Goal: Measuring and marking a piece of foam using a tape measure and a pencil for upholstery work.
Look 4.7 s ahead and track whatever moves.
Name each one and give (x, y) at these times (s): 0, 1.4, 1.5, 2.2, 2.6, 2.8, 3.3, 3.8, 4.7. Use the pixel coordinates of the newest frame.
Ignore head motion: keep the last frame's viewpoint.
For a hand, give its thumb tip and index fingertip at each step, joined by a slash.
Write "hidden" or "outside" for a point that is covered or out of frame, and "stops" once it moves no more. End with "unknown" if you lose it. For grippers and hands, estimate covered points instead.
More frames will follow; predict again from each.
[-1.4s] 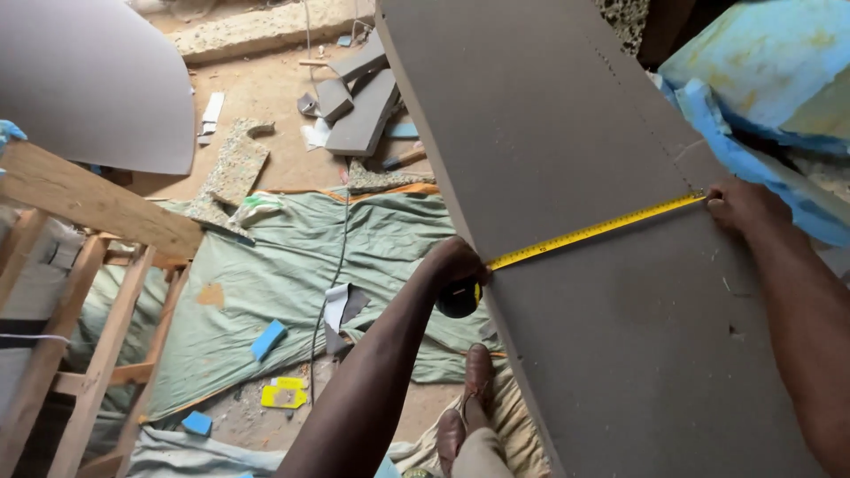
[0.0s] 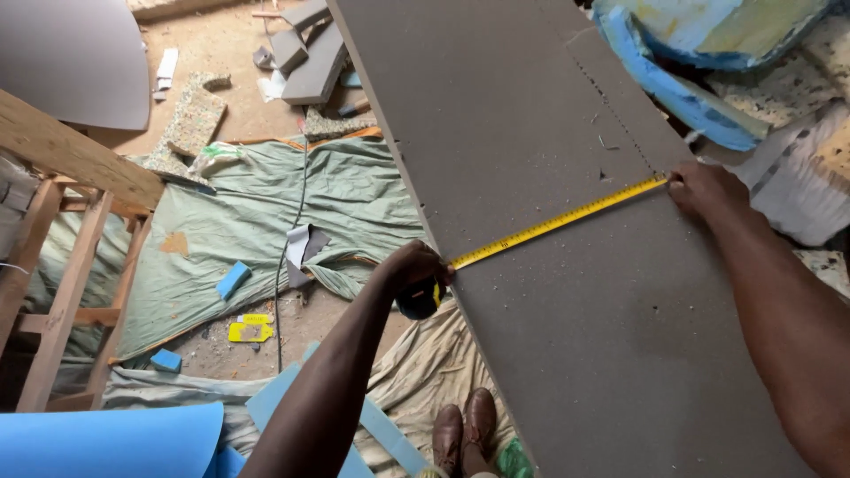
black and yellow tape measure: (420, 299) (473, 425) (480, 439) outside outside outside outside outside outside
small marking pencil: (671, 181) (763, 297) (775, 309) (814, 363) (829, 383) (824, 384) (832, 385) (824, 370) outside
left hand: (452, 272)/(448, 280) (512, 403)/(502, 410) (522, 426)/(516, 432) outside outside outside outside outside outside
right hand: (672, 184)/(671, 189) (773, 306)/(762, 307) (787, 321)/(770, 314) (826, 373)/(808, 367) (845, 398)/(822, 385) (832, 391)/(819, 383) (841, 393)/(832, 389) (839, 383)/(824, 377) outside

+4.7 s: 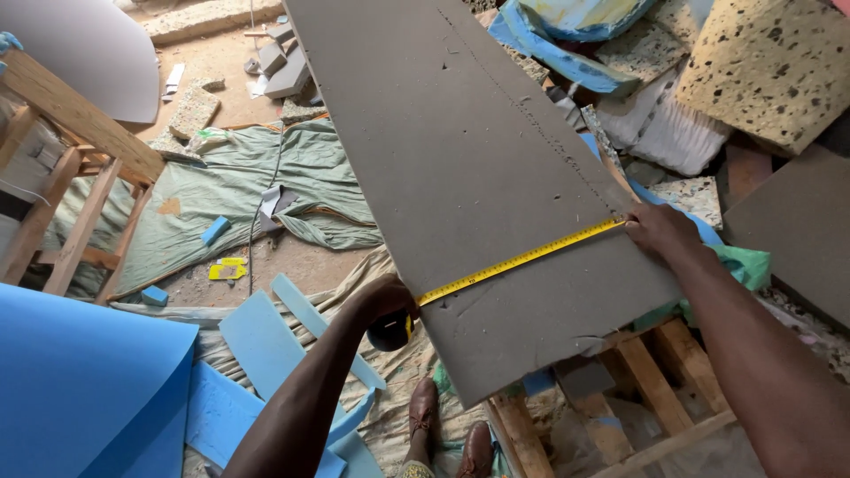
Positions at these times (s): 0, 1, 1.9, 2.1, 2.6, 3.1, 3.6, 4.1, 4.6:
black and yellow tape measure: (390, 331) (412, 384) (436, 375) (465, 326) (488, 249) (461, 230) (363, 115) (357, 21) outside
small marking pencil: (627, 222) (675, 277) (696, 277) (644, 232) (508, 228) (473, 196) hidden hidden hidden
left hand: (413, 316)/(410, 304) (441, 376)/(435, 362) (481, 364)/(478, 370) (496, 297)/(494, 312) (456, 194)/(465, 213) (463, 209)/(453, 203) (371, 116)/(367, 116) (357, 18)/(354, 25) outside
right hand: (630, 225)/(632, 235) (681, 282)/(686, 291) (695, 281)/(686, 278) (635, 237)/(645, 228) (490, 251)/(494, 242) (457, 208)/(469, 218) (338, 111)/(371, 108) (339, 33)/(361, 12) outside

